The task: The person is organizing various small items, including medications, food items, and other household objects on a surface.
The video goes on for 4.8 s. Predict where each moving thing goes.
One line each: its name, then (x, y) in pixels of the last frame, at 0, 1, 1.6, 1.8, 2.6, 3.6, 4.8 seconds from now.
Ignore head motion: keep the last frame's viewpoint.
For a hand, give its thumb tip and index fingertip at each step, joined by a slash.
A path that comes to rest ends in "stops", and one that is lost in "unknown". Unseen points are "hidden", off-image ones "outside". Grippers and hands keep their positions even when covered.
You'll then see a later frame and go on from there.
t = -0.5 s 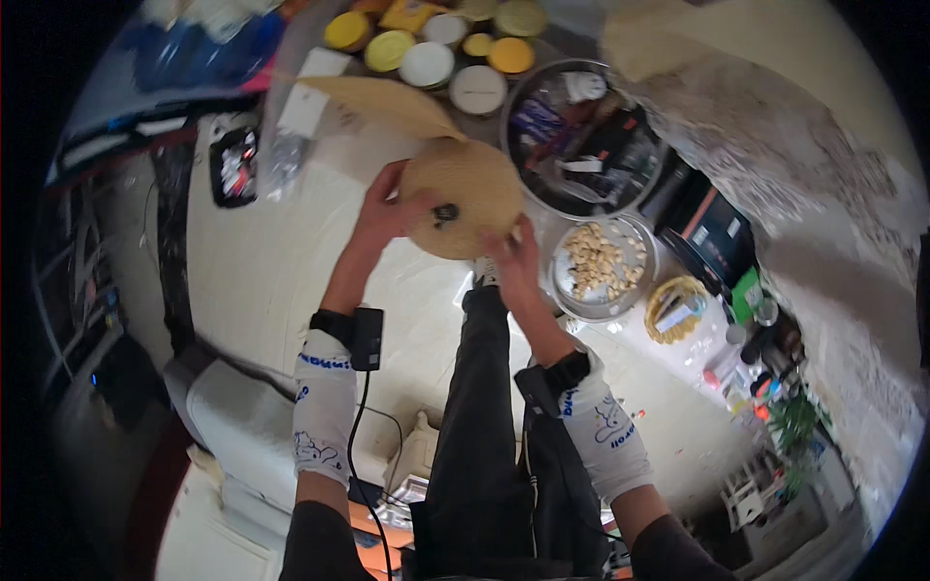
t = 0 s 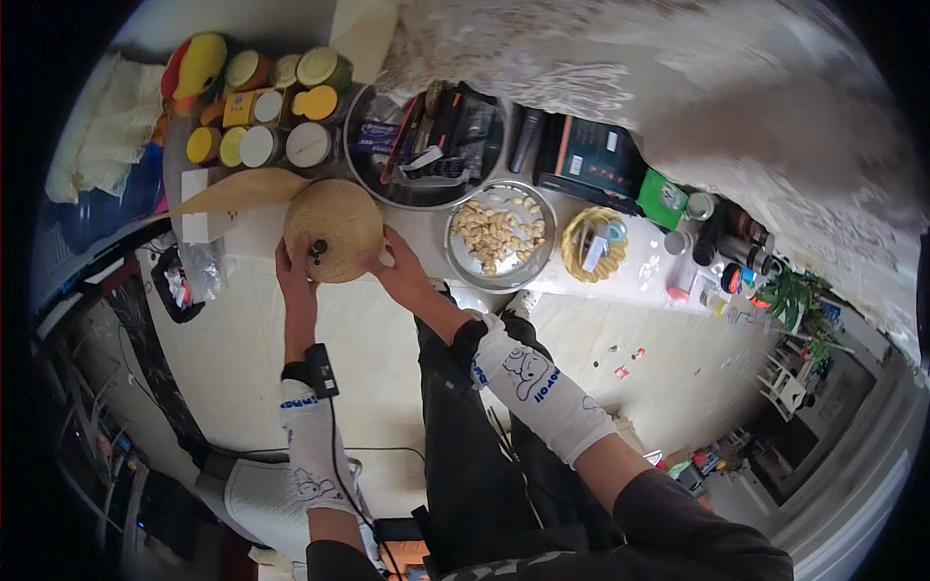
green packet with white label: (663, 199) (663, 199) (663, 199) (663, 199) (621, 187) (740, 298) (634, 343)
left hand: (318, 234)/(308, 224) (540, 320)/(533, 299) (655, 295)/(652, 285) (661, 287)/(657, 278) (594, 177)/(573, 162) (725, 311)/(722, 296) (592, 409)/(587, 385)
right hand: (374, 252)/(396, 217) (682, 372)/(678, 359) (704, 390)/(701, 377) (707, 387)/(704, 375) (709, 405)/(705, 396) (720, 332)/(735, 285) (638, 314)/(637, 285)

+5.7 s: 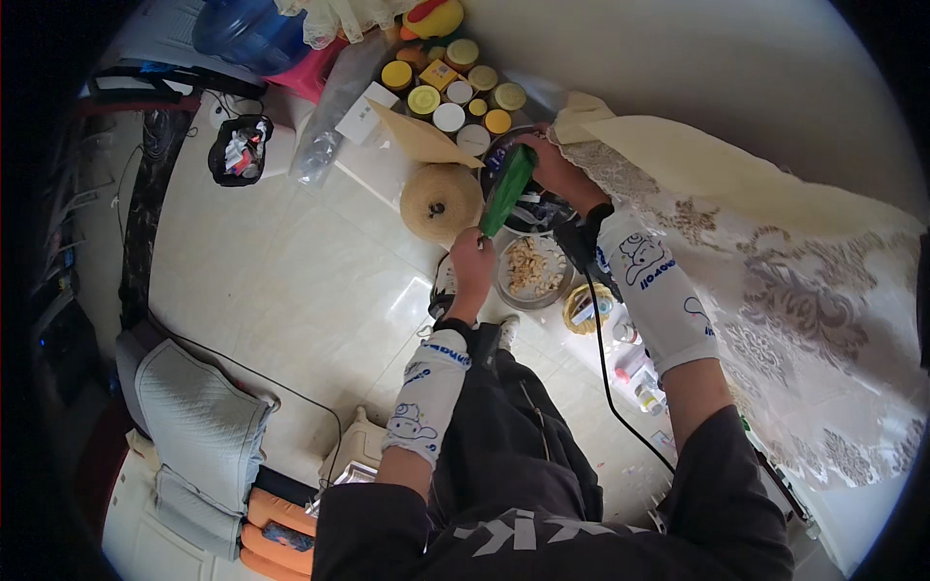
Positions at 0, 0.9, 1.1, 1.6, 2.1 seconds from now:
green packet with white label: (507, 190) (479, 168) stops
left hand: (488, 239)/(483, 232) (476, 252)/(462, 243) (438, 252)/(433, 244) (499, 307)/(499, 300) (548, 365)/(548, 359)
right hand: (528, 174)/(514, 145) (521, 207)/(515, 176) (511, 238)/(512, 214) (584, 384)/(567, 393) (584, 420)/(570, 412)

